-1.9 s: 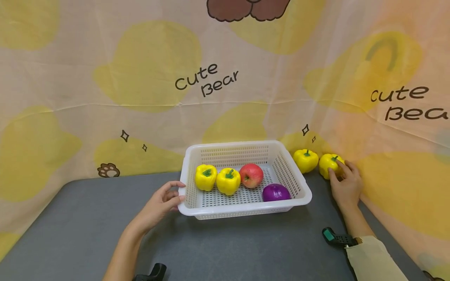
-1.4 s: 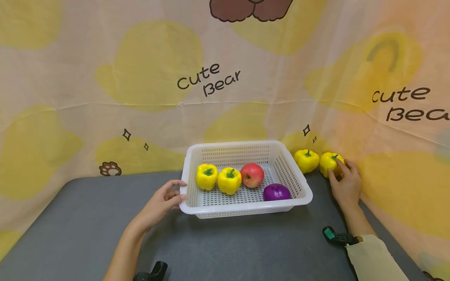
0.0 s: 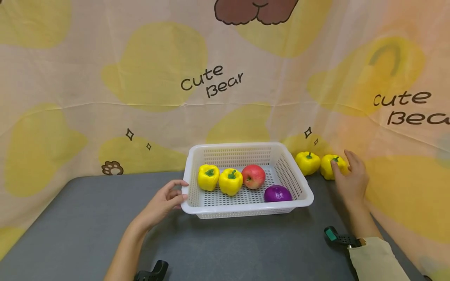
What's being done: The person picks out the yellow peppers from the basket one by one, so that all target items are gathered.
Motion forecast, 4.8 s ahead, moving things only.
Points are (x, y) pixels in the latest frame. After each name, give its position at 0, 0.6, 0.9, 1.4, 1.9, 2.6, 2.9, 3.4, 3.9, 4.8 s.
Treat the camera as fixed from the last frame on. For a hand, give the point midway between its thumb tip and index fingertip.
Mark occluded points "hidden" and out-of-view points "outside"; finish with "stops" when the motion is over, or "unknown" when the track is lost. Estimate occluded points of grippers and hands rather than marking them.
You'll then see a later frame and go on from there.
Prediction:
right hand: (337, 156) (331, 142) (319, 137) (289, 126) (262, 123) (242, 137) (237, 142) (231, 150) (226, 161) (221, 173)

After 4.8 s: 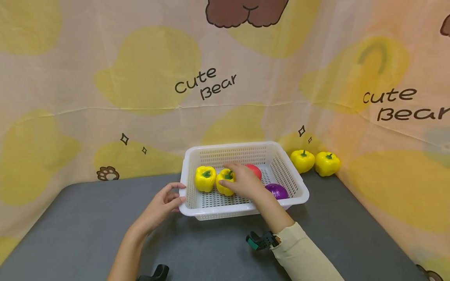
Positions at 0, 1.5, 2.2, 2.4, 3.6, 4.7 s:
yellow bell pepper: (226, 183) (225, 188) (224, 190) (223, 191) (224, 187) (240, 165)
right hand: (218, 174) (216, 185) (217, 186) (216, 185) (213, 184) (231, 161)

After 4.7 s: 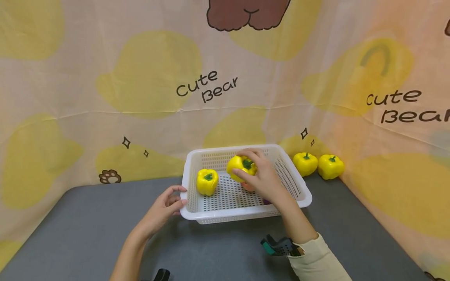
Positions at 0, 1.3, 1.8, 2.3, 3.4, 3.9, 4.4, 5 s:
yellow bell pepper: (241, 168) (299, 161) (310, 160) (318, 160) (313, 172) (311, 178) stops
right hand: (232, 163) (297, 153) (307, 154) (312, 153) (306, 165) (305, 172) (302, 176) (304, 177)

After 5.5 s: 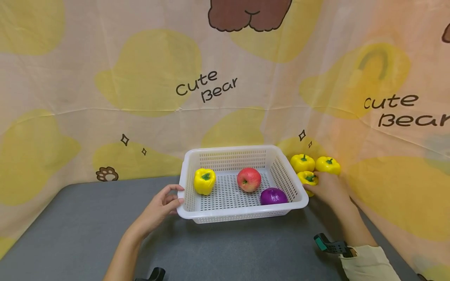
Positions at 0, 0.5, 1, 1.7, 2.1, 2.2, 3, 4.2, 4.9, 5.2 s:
right hand: (304, 184) (306, 180) (306, 185) (305, 182) (305, 175) (305, 173) (294, 168) (247, 160) (205, 177) (201, 178)

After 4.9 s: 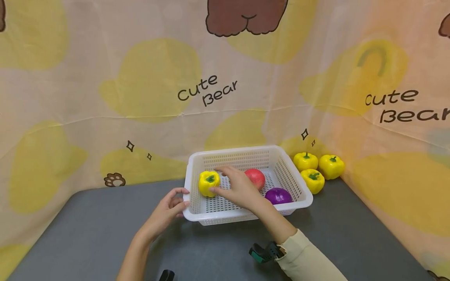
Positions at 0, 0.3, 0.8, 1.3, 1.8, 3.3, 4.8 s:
yellow bell pepper: (209, 183) (209, 183) (209, 183) (208, 183) (208, 184) (217, 178) (310, 156)
right hand: (209, 179) (205, 180) (200, 179) (198, 178) (198, 183) (208, 175) (309, 152)

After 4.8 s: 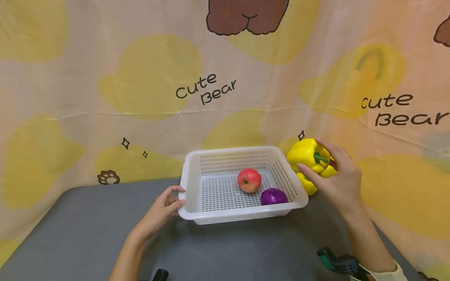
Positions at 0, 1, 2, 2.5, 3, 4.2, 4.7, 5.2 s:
yellow bell pepper: (308, 157) (337, 154) (342, 162) (344, 163) (344, 167) (335, 180) (331, 185) (331, 184)
right hand: (306, 153) (337, 146) (341, 153) (342, 154) (341, 159) (331, 172) (326, 176) (327, 176)

